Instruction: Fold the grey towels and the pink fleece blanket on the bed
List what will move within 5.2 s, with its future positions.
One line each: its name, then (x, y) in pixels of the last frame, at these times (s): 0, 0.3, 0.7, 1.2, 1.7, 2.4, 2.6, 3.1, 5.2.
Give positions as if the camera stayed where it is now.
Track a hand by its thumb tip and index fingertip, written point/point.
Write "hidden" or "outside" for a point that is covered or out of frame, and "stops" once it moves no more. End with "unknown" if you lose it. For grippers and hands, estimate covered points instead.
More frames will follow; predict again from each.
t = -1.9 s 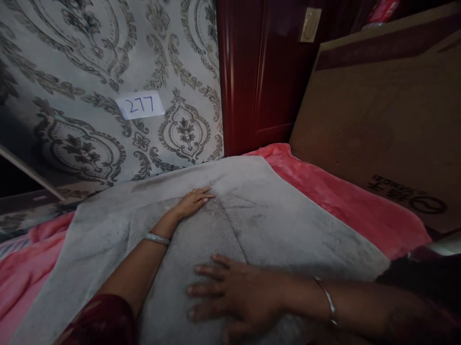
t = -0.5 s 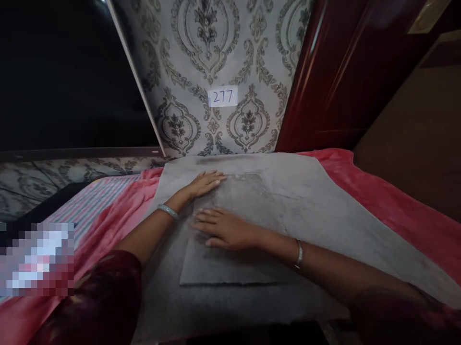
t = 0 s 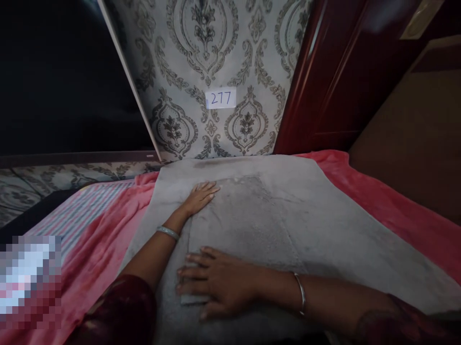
small folded grey towel: (238, 225) (238, 225) (238, 225) (251, 245) (252, 242) (252, 234) (254, 237) (243, 233) (280, 210)
left hand: (212, 195)/(219, 190) (211, 193)/(215, 186) (190, 220)/(185, 206) (193, 283)/(192, 272) (237, 273)/(231, 255) (226, 277)/(221, 257) (197, 276)/(196, 257) (190, 223)/(187, 217) unknown
right hand: (199, 322)/(176, 294) (216, 344)/(189, 300) (296, 241)/(289, 222) (298, 257)/(290, 245) (297, 250)/(290, 242) (292, 247)/(289, 242) (291, 249)/(286, 244) (281, 221)/(271, 218) (288, 206)/(283, 181)

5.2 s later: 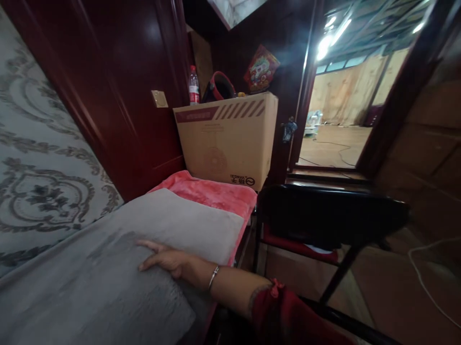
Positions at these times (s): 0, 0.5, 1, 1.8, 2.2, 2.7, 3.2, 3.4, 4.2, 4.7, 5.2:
small folded grey towel: (119, 292) (277, 197) (333, 195) (332, 195) (330, 192) (329, 195) (328, 193) (332, 196) (331, 202) (331, 202) hidden
right hand: (127, 279)/(125, 249) (318, 181)/(307, 160) (374, 185)/(368, 170) (360, 192)/(359, 165) (355, 203)/(345, 177) (367, 211)/(356, 175) (372, 207)/(360, 178) (365, 205)/(355, 178) (339, 201)/(336, 177) (317, 202)/(307, 177) (170, 280)/(152, 266)

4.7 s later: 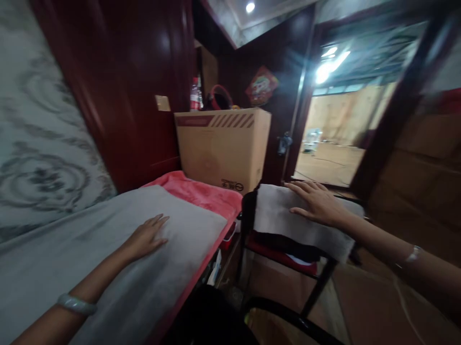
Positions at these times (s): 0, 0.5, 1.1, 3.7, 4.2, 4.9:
large grey plush towel: (101, 268) (101, 268) (101, 268) (105, 272) (104, 276) (116, 273)
left hand: (165, 236)/(170, 216) outside outside outside outside outside
right hand: (288, 209)/(282, 185) (145, 265)/(132, 251) (115, 281)/(113, 266) unknown

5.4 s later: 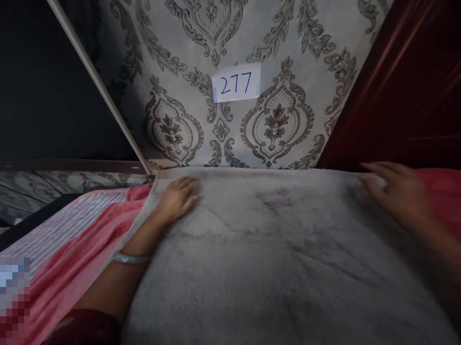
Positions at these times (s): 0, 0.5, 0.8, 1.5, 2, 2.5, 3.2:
large grey plush towel: (270, 254) (270, 254) (270, 254) (270, 254) (270, 254) (283, 265) (275, 280)
left hand: (196, 197)/(199, 184) (192, 201)/(193, 188) (178, 193)/(172, 182) (212, 250)/(219, 227) (106, 301)/(116, 266) outside outside/(48, 331)
right hand: (361, 175)/(357, 165) (304, 210)/(294, 194) (322, 202)/(316, 187) (306, 277)/(291, 243) outside unknown

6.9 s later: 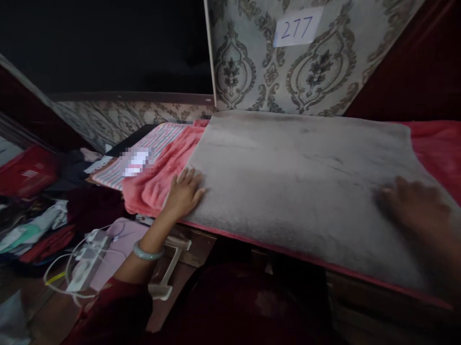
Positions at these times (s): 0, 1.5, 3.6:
left hand: (205, 187)/(202, 175) (242, 202)/(242, 183) (228, 125)/(223, 121)
right hand: (380, 185)/(394, 180) (333, 201)/(332, 186) (359, 147)/(359, 149)

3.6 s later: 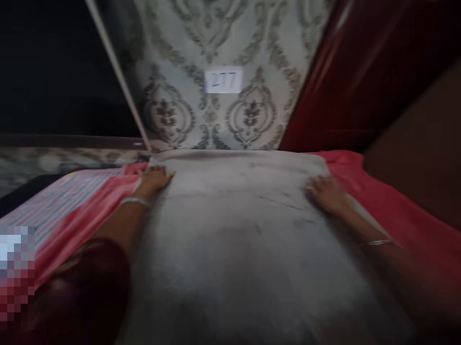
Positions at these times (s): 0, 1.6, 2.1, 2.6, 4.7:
large grey plush towel: (241, 225) (252, 240) (258, 219) (256, 232) (256, 232)
left hand: (175, 173)/(169, 167) (76, 325)/(64, 295) outside/(44, 339) (71, 326)/(70, 306) (223, 194)/(225, 183)
right hand: (304, 187)/(303, 185) (454, 299)/outside unknown

